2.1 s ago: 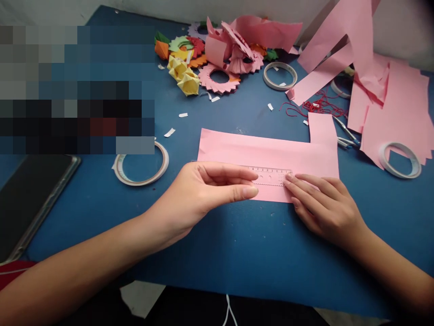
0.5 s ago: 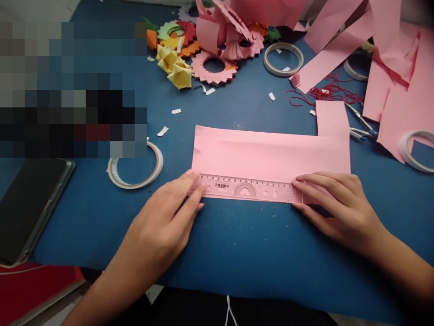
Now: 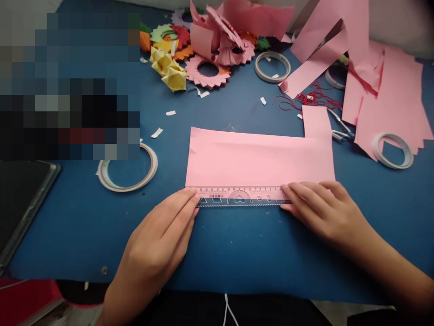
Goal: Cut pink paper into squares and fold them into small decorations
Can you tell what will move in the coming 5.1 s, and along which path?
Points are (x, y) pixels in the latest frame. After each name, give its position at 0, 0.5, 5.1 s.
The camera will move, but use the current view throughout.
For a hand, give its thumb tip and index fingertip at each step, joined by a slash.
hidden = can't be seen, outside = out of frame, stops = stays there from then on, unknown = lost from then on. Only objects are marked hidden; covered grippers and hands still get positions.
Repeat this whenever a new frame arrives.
clear plastic ruler: (239, 197) (337, 197) (245, 210)
blue and silver drawing compass: (342, 128) (342, 128) (308, 249)
left hand: (188, 216)/(201, 197) (195, 219)/(204, 195) (191, 231)/(202, 215)
right hand: (286, 202)/(284, 191) (295, 233)/(292, 226) (303, 238)/(291, 241)

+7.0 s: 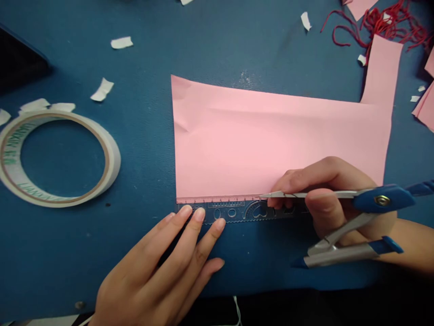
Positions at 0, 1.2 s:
blue and silver drawing compass: (363, 220) (335, 224)
left hand: (207, 252)/(220, 228) (198, 255)/(219, 232)
right hand: (297, 201)/(287, 198) (273, 204)/(272, 208)

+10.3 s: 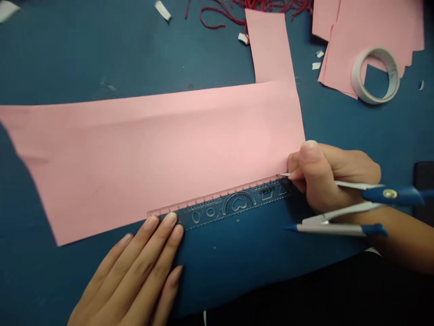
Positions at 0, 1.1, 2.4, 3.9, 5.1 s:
clear plastic ruler: (220, 206) hidden (57, 277) (33, 285) outside
blue and silver drawing compass: (363, 206) (337, 146) hidden hidden hidden

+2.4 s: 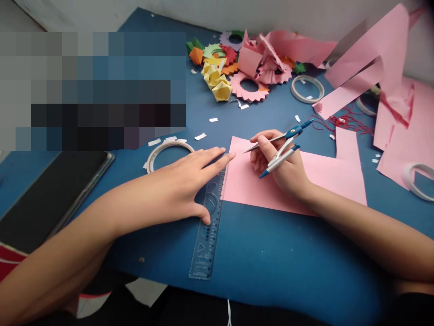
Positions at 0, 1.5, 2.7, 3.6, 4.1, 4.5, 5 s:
blue and silver drawing compass: (283, 146) (282, 146) (271, 154) (266, 159) stops
left hand: (211, 218)/(233, 157) (210, 222)/(229, 160) (213, 219)/(229, 162) (211, 214)/(229, 166) stops
right hand: (258, 136)/(251, 144) (256, 138)/(251, 146) (243, 151)/(249, 155) (241, 155)/(243, 157) stops

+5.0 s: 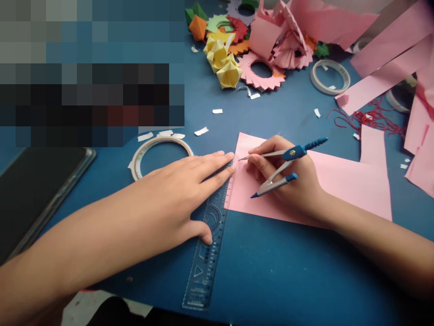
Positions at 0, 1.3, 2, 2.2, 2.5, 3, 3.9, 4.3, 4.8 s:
clear plastic ruler: (211, 225) (213, 238) stops
blue and silver drawing compass: (283, 164) (330, 172) (327, 173) (331, 171) (330, 170) (340, 185) (267, 221) (262, 221) (260, 223)
left hand: (210, 229)/(238, 170) (251, 187)/(258, 184) (250, 194)/(261, 193) (246, 170)/(260, 175) (246, 169)/(270, 172) (258, 186)/(272, 179) (243, 187)/(253, 179) (242, 188)/(250, 183) (251, 189)/(252, 181)
right hand: (250, 157)/(253, 161) (292, 148)/(283, 153) (289, 151)/(283, 155) (292, 148)/(286, 154) (290, 150)/(285, 153) (298, 157)/(290, 168) (261, 193)/(253, 185) (266, 196)/(255, 189) (260, 193)/(255, 196)

